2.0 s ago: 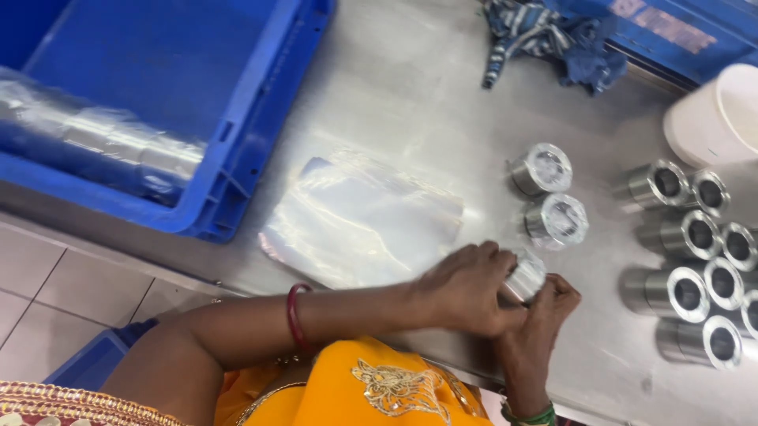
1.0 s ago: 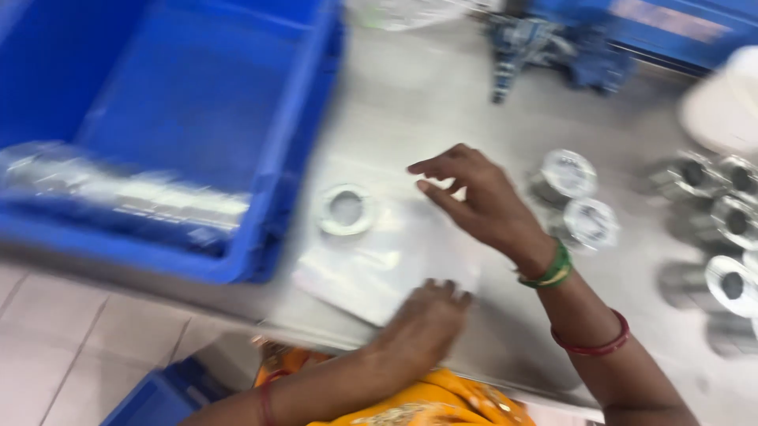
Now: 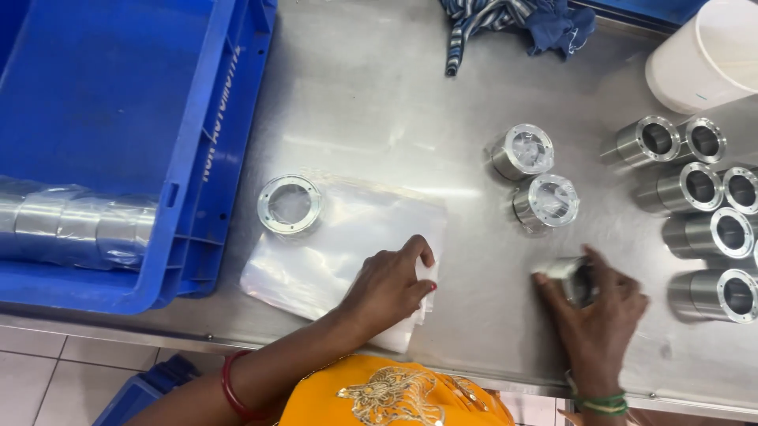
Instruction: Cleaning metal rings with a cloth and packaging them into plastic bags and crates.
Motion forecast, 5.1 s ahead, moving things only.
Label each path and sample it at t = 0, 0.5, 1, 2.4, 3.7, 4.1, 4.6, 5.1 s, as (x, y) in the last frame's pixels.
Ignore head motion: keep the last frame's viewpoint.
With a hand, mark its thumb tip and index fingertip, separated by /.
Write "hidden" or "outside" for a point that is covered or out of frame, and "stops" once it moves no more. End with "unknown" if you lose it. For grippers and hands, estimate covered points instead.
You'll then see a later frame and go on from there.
metal ring: (570, 282) (439, 261) (474, 270) (563, 147) stops
metal ring: (649, 140) (649, 140) (649, 140) (663, 131) hidden (481, 283) (520, 304) (624, 225)
left hand: (436, 285)/(425, 269) (415, 244)/(402, 245) (473, 293)/(487, 246) (410, 279)/(398, 275) (494, 256)/(492, 266) (465, 303)/(465, 261) (518, 340)/(494, 304) (420, 329)/(423, 272)
right hand: (539, 283)/(592, 249) (446, 251)/(457, 239) (477, 289)/(478, 274) (609, 114)/(636, 108) (437, 305)/(459, 248) (485, 305)/(496, 303) (491, 317)/(519, 294) (653, 199)/(653, 203)

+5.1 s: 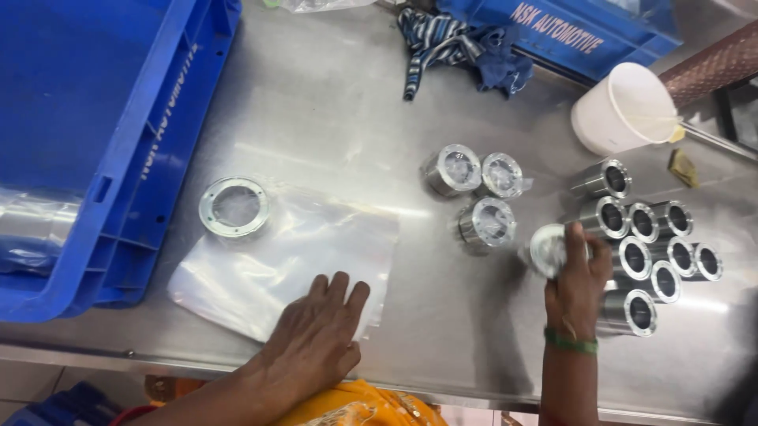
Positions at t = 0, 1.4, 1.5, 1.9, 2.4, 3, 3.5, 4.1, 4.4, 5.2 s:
metal ring: (550, 250) (533, 209) stops
metal ring: (605, 180) (476, 322) (438, 326) (355, 310) (383, 310) (445, 316) (521, 294) stops
metal ring: (630, 312) (630, 312) (630, 312) (630, 312) (630, 312) (630, 312) (630, 312) (544, 345) (454, 341) (310, 298)
left hand: (359, 348)/(365, 289) (346, 314)/(344, 312) (353, 316)/(343, 315) (339, 297)/(326, 298) (409, 331)/(411, 276) (442, 347)/(421, 301) (355, 345)/(353, 317) (356, 317)/(340, 307) (359, 320)/(349, 319) (390, 306)/(374, 304)
right hand: (574, 228)/(575, 231) (467, 324)/(512, 296) (434, 329)/(475, 285) (379, 302)/(388, 276) (410, 314)/(426, 276) (416, 325)/(451, 290) (551, 279)/(555, 274) (510, 337)/(563, 341) (431, 344)/(477, 304) (369, 331)/(391, 284)

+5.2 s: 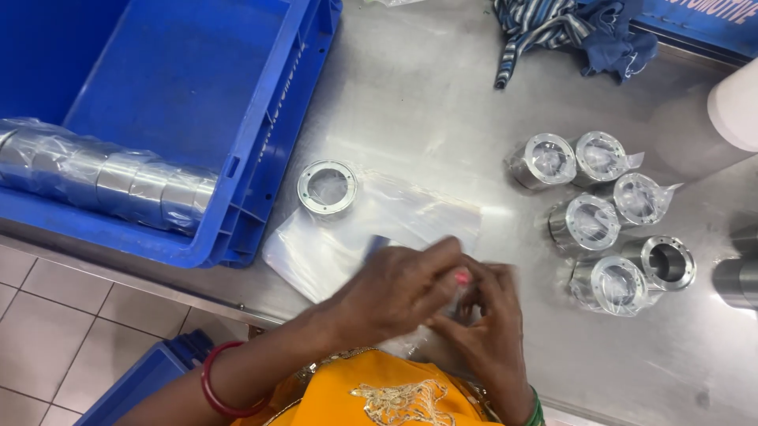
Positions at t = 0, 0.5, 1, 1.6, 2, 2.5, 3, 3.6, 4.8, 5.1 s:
metal ring: (381, 252) (447, 259) (537, 307) (684, 311) stops
metal ring: (738, 282) (738, 282) (738, 282) outside outside (500, 321) (381, 242) (496, 258) (464, 123) (464, 123)
left hand: (457, 276)/(441, 273) (431, 284)/(434, 243) (503, 350)/(496, 295) (420, 316)/(422, 275) (411, 294)/(404, 289) (432, 285)/(414, 281) (468, 281)/(457, 275) (480, 280)/(477, 245) (406, 327)/(404, 291) (393, 328)/(407, 286)
right hand: (434, 302)/(460, 260) (463, 294)/(466, 292) (520, 298)/(573, 274) (751, 265)/outside (749, 312)/outside (502, 328)/(538, 288) (439, 295)/(470, 256) (492, 301)/(488, 284) (749, 210)/outside (727, 277)/outside

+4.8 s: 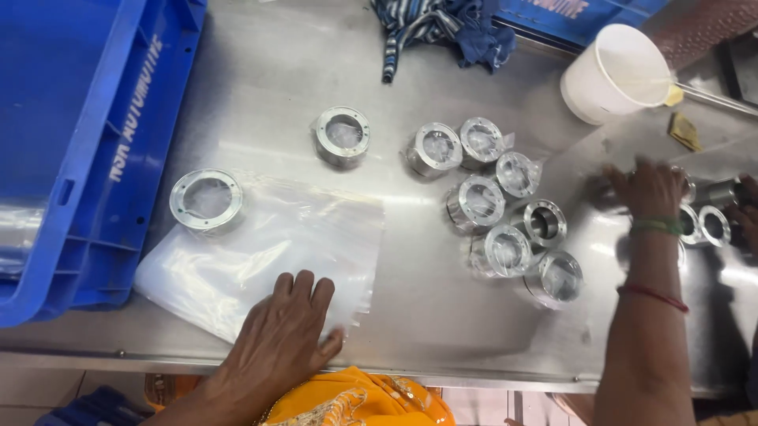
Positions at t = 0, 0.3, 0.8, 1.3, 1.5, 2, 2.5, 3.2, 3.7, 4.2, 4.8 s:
metal ring: (634, 187) (619, 218) (606, 289) (340, 289) (328, 298) (306, 263) (369, 249) (357, 155) (367, 144) stops
metal ring: (661, 223) (661, 223) (661, 223) (661, 223) (661, 223) (661, 223) (661, 223) (661, 223) (655, 231) (599, 239) hidden
left hand: (327, 338)/(319, 301) (313, 343)/(320, 296) (313, 293)/(317, 285) (311, 303)/(304, 306) (294, 294)/(287, 303) (382, 293)/(380, 285) (368, 269)/(353, 236) (320, 328)/(310, 291) (310, 302)/(307, 294) (329, 273)/(324, 280) (339, 241)/(327, 241)
right hand: (602, 163)/(637, 154) (596, 222)/(617, 198) (569, 265)/(581, 239) (348, 303)/(347, 256) (312, 306)/(332, 263) (352, 295)/(367, 260) (376, 291)/(369, 275) (366, 121)/(379, 113) (642, 208)/(714, 215) (623, 236)/(606, 215) (363, 260)/(373, 231)

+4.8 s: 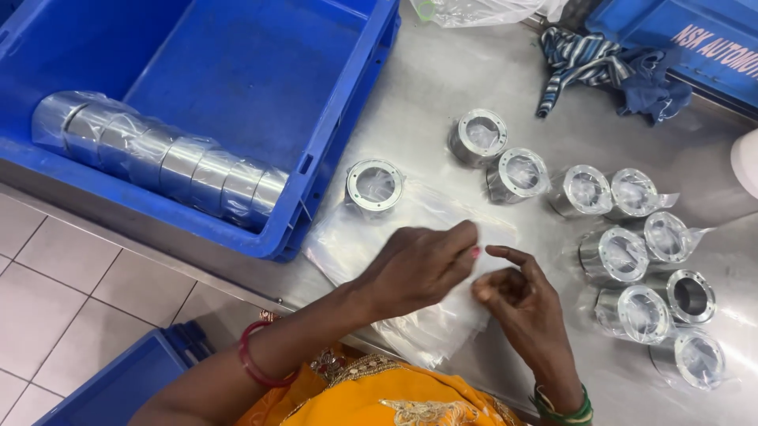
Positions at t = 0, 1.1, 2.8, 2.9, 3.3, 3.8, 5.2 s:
metal ring: hidden (531, 291) (547, 220) stops
metal ring: hidden hidden outside (729, 323) (460, 285) (491, 280) (728, 246)
left hand: (478, 253)/(463, 250) (506, 334)/(498, 281) (467, 287)/(454, 284) (463, 284)/(452, 282) (441, 271)/(428, 266) (503, 309)/(511, 274) (452, 299)/(447, 296)
right hand: (483, 278)/(492, 254) (515, 288)/(558, 266) outside unknown

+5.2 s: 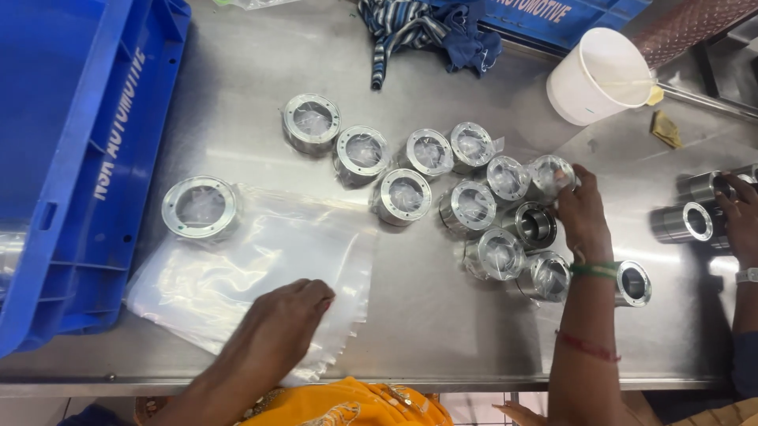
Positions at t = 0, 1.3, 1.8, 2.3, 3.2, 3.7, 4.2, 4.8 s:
metal ring: (532, 226) (323, 270) (238, 237) (227, 254) (244, 263) (297, 261) (361, 294) (562, 239)
metal ring: (548, 178) (530, 182) stops
metal ring: (628, 284) (628, 284) (628, 284) (614, 263) (542, 287) stops
metal ring: (685, 222) (685, 222) (672, 204) (620, 215) (491, 236) stops
left hand: (324, 305)/(320, 303) (301, 267)/(291, 270) (180, 219)/(186, 236) (168, 225)/(167, 276) (296, 284)/(293, 292) (298, 279)/(280, 250) (359, 346)/(347, 285) (321, 359)/(315, 321)
right hand: (564, 177)/(577, 168) (333, 248)/(352, 247) (659, 200)/(704, 185) (651, 203)/(643, 194) (300, 302)/(303, 249) (354, 300)/(328, 290) (357, 302)/(362, 280) (590, 226)/(596, 226)

